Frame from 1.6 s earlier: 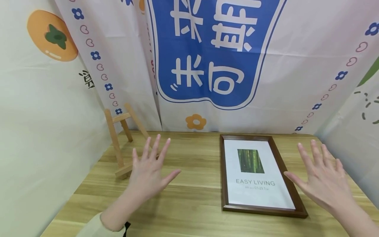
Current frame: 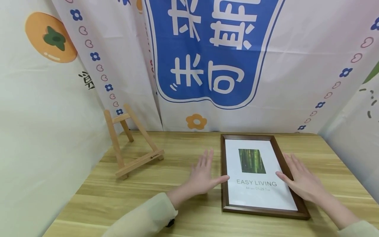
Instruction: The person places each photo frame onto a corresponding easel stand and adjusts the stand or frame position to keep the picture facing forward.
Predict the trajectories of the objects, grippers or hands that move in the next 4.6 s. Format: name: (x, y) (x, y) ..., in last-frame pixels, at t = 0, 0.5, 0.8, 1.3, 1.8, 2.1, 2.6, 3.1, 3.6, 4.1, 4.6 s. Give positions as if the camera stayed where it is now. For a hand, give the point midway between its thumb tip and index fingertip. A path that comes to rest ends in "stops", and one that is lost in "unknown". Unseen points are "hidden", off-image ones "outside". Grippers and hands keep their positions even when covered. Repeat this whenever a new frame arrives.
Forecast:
dark brown photo frame: (259, 173) (259, 173) (259, 173) (259, 173) (257, 173) (258, 172) (259, 172) (255, 167) (249, 164) (236, 158) (221, 148)
left hand: (215, 161) (218, 169) (219, 172) (219, 173) (217, 172) (217, 173) (218, 173) (215, 169) (207, 168) (194, 170) (180, 163)
right hand: (277, 162) (282, 164) (280, 169) (280, 170) (279, 172) (281, 171) (283, 172) (280, 167) (275, 164) (265, 158) (250, 149)

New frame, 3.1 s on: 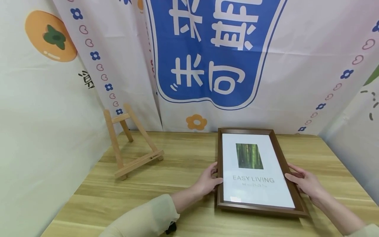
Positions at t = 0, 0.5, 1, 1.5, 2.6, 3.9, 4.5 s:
dark brown photo frame: (255, 169) (249, 165) (236, 159) (221, 148) (184, 126) (150, 106) (138, 111)
left hand: (215, 170) (207, 169) (194, 171) (180, 164) (146, 148) (114, 132) (104, 138)
right hand: (281, 168) (275, 165) (266, 160) (251, 150) (216, 131) (183, 107) (172, 110)

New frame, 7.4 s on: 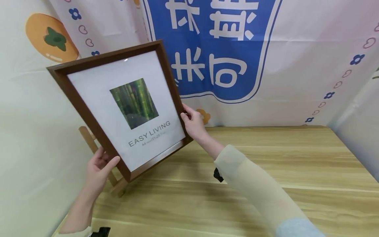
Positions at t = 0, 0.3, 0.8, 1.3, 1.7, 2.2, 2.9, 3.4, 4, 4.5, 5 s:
dark brown photo frame: (136, 114) (118, 122) (102, 128) (103, 134) stops
small light wooden easel: (110, 173) (120, 192) (129, 172) (129, 172) (129, 172) (129, 172) (129, 172) (129, 172) (129, 172) (131, 169) (131, 170)
left hand: (112, 149) (96, 161) (79, 167) (81, 171) (83, 171) (85, 168) (83, 168) (81, 167) (83, 168) (103, 185) (103, 185)
right hand: (176, 108) (161, 112) (143, 117) (142, 123) (141, 123) (141, 125) (142, 127) (141, 130) (146, 134) (148, 145) (148, 148)

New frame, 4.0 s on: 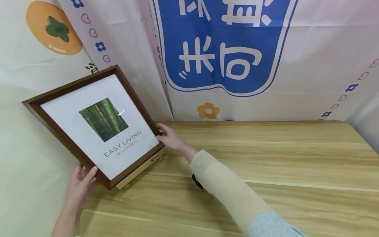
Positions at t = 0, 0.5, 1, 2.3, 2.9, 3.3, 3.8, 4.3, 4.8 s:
dark brown photo frame: (108, 128) (108, 129) (108, 128) (118, 125) (132, 120) (144, 116) (158, 112) (171, 109) (177, 107)
small light wooden easel: (137, 171) (139, 169) (139, 170) (143, 168) (154, 163) (165, 160) (176, 157) (181, 154) (185, 153)
left hand: (90, 164) (111, 180) (110, 181) (116, 178) (126, 171) (135, 166) (144, 159) (151, 152) (154, 145)
right hand: (152, 129) (155, 140) (154, 144) (161, 144) (171, 143) (180, 142) (190, 143) (198, 145) (201, 146)

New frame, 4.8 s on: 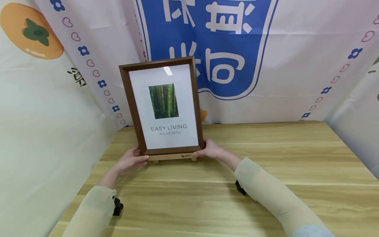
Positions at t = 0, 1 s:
dark brown photo frame: (165, 111) (182, 108)
small light wooden easel: (171, 157) (186, 155)
left hand: (142, 150) (156, 148)
right hand: (189, 149) (205, 147)

